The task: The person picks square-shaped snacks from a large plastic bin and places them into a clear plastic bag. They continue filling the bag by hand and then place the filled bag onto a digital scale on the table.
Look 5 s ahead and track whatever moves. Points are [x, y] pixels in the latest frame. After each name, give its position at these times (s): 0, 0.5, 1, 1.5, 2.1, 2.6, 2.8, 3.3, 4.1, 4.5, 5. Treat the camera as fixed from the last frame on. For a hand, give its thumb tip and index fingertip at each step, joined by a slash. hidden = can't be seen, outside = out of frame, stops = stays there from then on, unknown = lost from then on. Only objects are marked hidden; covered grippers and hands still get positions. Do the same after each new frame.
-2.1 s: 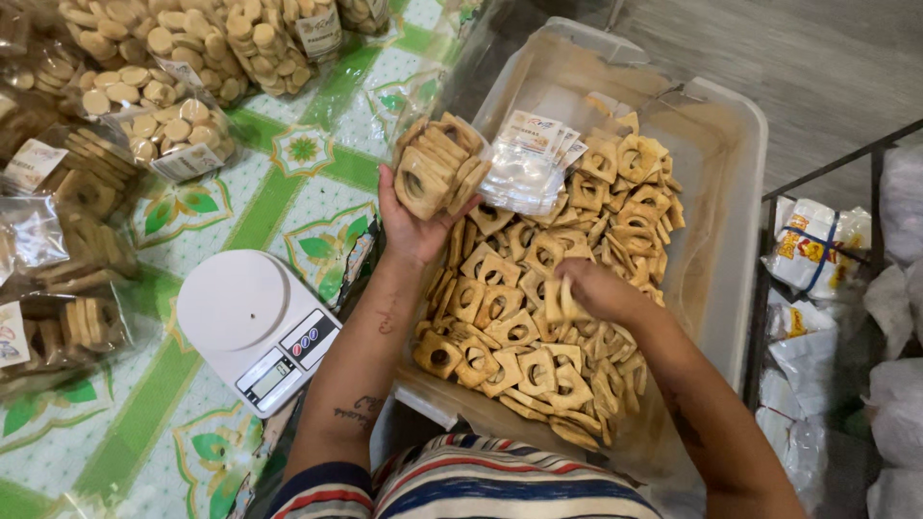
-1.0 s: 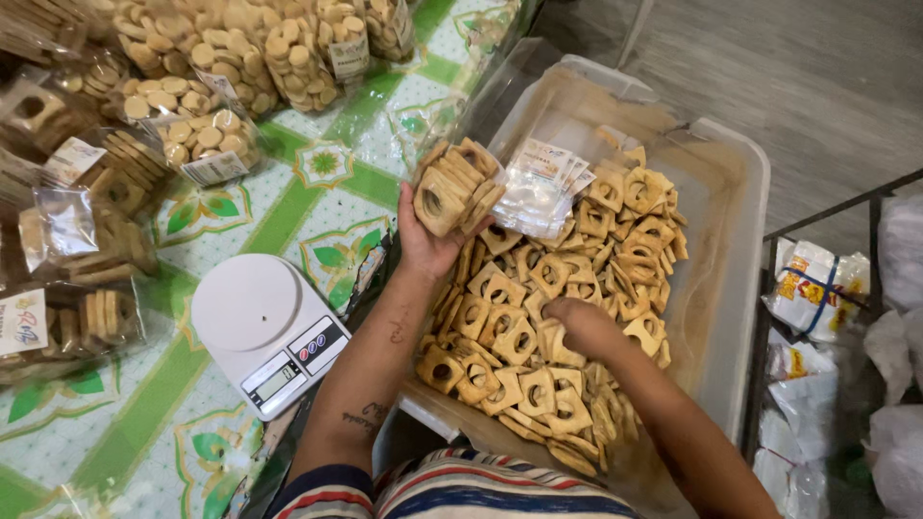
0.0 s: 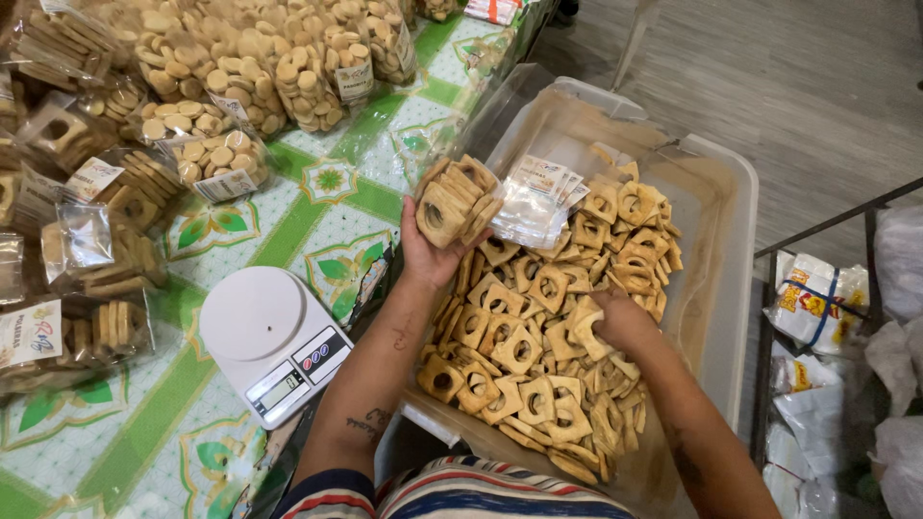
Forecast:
clear plastic bag of square snacks: [457, 199] [457, 199] [457, 198] [456, 200] [518, 236] [544, 279] [552, 291] [561, 290] [573, 300] stops
handful of square snacks: [587, 329] [588, 328] [597, 300] [570, 330] [741, 232] [651, 323] [609, 319] [603, 307] stops
left hand: [401, 197]/[451, 180] [401, 197]/[451, 180] [401, 197]/[452, 182] [403, 198]/[452, 180] [462, 214]/[510, 217] [506, 235]/[546, 262] [522, 244]/[557, 270] [525, 242]/[569, 269] [539, 248]/[589, 281] [540, 249]/[590, 281] [534, 245]/[586, 276]
right hand: [601, 325]/[590, 292] [604, 319]/[597, 302] [596, 289]/[599, 266] [590, 327]/[586, 302] [729, 219]/[724, 201] [663, 308]/[616, 283] [628, 303]/[585, 280] [620, 281]/[592, 257] [615, 289]/[604, 268] [609, 293]/[603, 269] [624, 296]/[602, 265]

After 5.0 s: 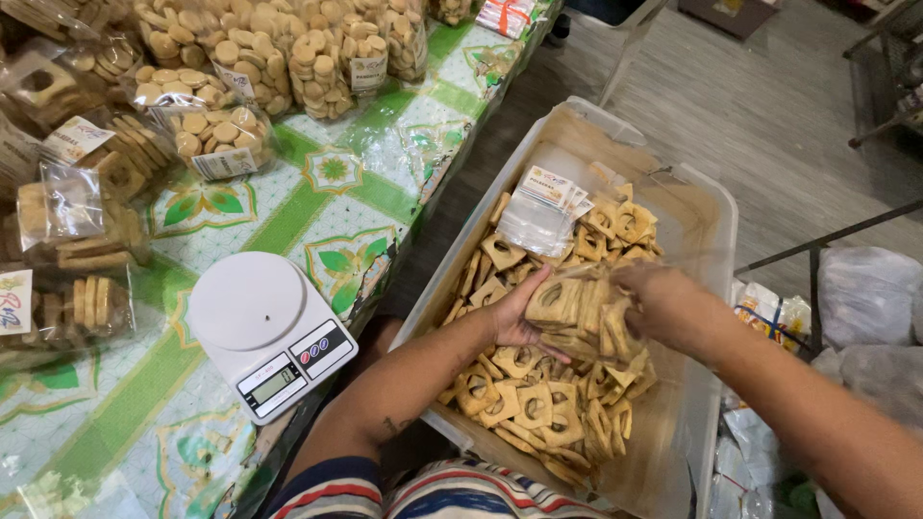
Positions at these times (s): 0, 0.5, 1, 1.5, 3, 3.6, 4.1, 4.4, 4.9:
clear plastic bag of square snacks: [580, 311] [579, 307] [582, 309] [590, 279] [407, 247] [207, 272] [198, 285] stops
handful of square snacks: [617, 326] [613, 317] [622, 307] [622, 267] hidden hidden hidden hidden hidden
left hand: [546, 260]/[590, 294] [537, 254]/[589, 290] [544, 258]/[591, 293] [530, 238]/[582, 264] [377, 217]/[373, 210] [143, 248]/[137, 250] [11, 424]/outside outside [427, 351]/[425, 299]
right hand: [634, 316]/[613, 285] [628, 314]/[618, 284] [635, 300]/[644, 292] [692, 307]/[693, 228] unknown

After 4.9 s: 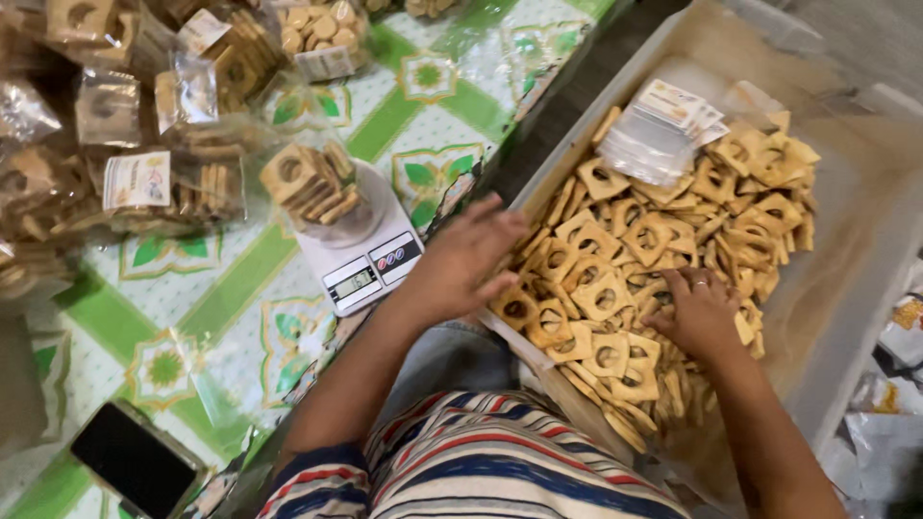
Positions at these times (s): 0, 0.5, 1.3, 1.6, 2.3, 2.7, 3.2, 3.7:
square snack with a round hole: hidden [561, 266] [330, 99] [199, 89] [271, 151] [288, 163] [269, 184] [269, 184]
left hand: [513, 284]/[519, 231] [566, 268]/[576, 253] [302, 100]/[295, 80] [183, 95]/[144, 78] [260, 131]/[249, 121] [257, 135]/[263, 134] [220, 122]/[211, 108] [240, 204]/[222, 137]

